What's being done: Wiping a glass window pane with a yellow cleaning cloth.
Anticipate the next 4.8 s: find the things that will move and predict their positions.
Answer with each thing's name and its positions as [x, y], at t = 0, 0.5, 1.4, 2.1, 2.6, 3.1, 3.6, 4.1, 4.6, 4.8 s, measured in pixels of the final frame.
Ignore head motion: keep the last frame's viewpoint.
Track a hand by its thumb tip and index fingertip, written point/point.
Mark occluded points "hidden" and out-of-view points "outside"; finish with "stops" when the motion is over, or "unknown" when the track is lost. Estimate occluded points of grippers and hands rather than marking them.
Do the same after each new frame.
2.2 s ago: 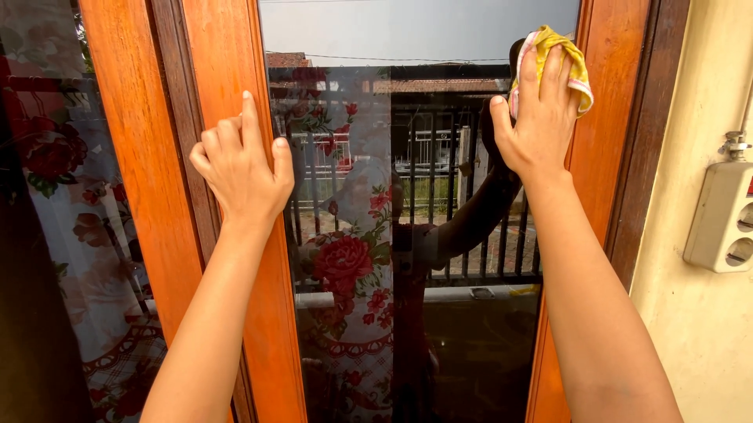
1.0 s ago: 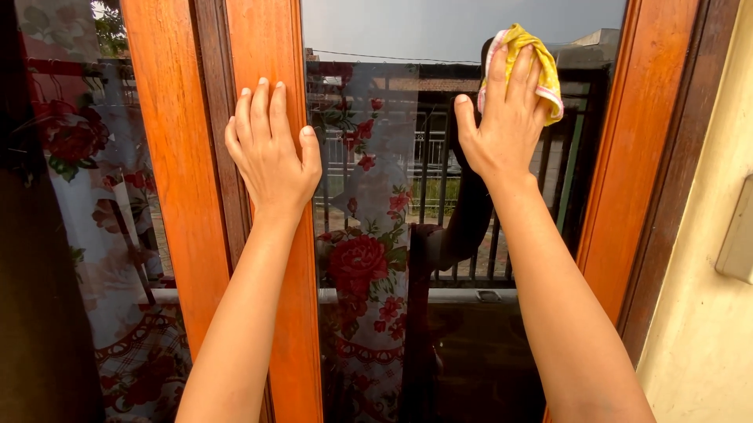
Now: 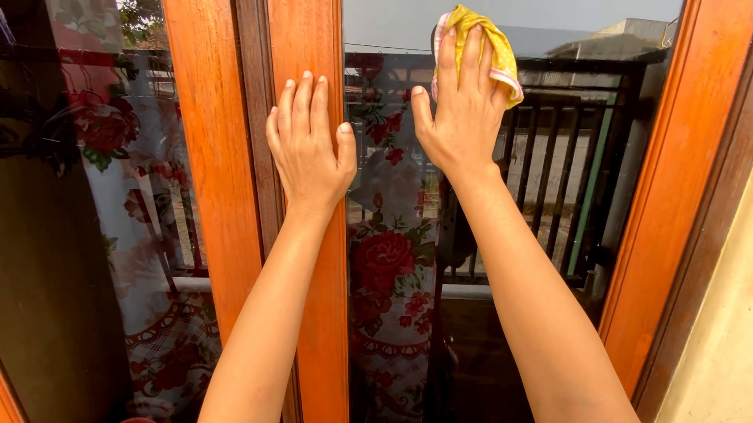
yellow cleaning cloth: [478, 49] [423, 49] [378, 68] [380, 148] [378, 126] [382, 75] [383, 33] [389, 31] [466, 41] [492, 42]
left hand: [339, 124]/[320, 79] [338, 127]/[320, 83] [336, 134]/[319, 86] [338, 136]/[320, 86] [346, 138]/[322, 89] [355, 134]/[319, 81] [356, 132]/[324, 81] [362, 139]/[331, 82] [357, 129]/[323, 73] [355, 128]/[323, 71]
right hand: [422, 90]/[452, 28] [374, 92]/[395, 31] [347, 109]/[348, 56] [356, 183]/[345, 148] [351, 159]/[347, 118] [349, 112]/[347, 61] [347, 62]/[337, 4] [351, 58]/outside [423, 57]/[435, 3] [450, 57]/[462, 5]

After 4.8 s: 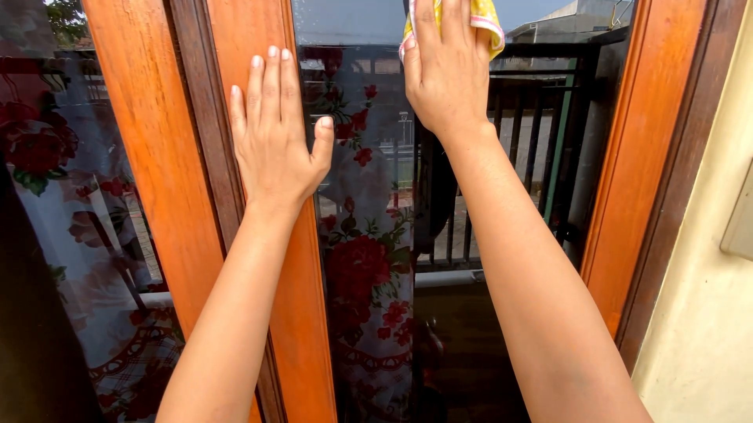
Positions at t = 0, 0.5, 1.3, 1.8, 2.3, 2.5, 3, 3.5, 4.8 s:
yellow cleaning cloth: [454, 21] [516, 17] [638, 17] [642, 33] [625, 73] [625, 87] [639, 59] [669, 2] outside
left hand: [322, 113]/[285, 54] [330, 101]/[284, 48] [327, 100]/[278, 45] [330, 96]/[281, 46] [337, 97]/[288, 46] [340, 96]/[291, 43] [329, 105]/[291, 46] [321, 88]/[288, 43] [329, 70]/[294, 21]
right hand: [414, 38]/outside [474, 35]/outside [596, 22]/outside [594, 47]/outside [574, 108]/[615, 54] [576, 120]/[617, 66] [589, 92]/[629, 35] [610, 33]/outside outside

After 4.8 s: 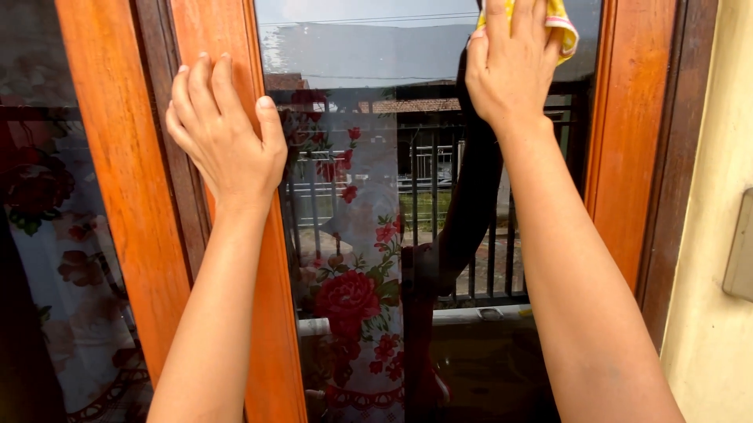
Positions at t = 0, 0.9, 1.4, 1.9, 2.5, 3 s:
yellow cleaning cloth: [527, 21] [389, 17] [330, 10] [316, 48] [299, 92] [295, 111]
left hand: [260, 102]/[225, 60] [260, 109]/[212, 51] [249, 108]/[212, 52] [232, 109]/[202, 49] [225, 107]/[208, 51] [236, 107]/[210, 51]
right hand: [486, 32]/outside [346, 26]/outside [285, 24]/outside unknown

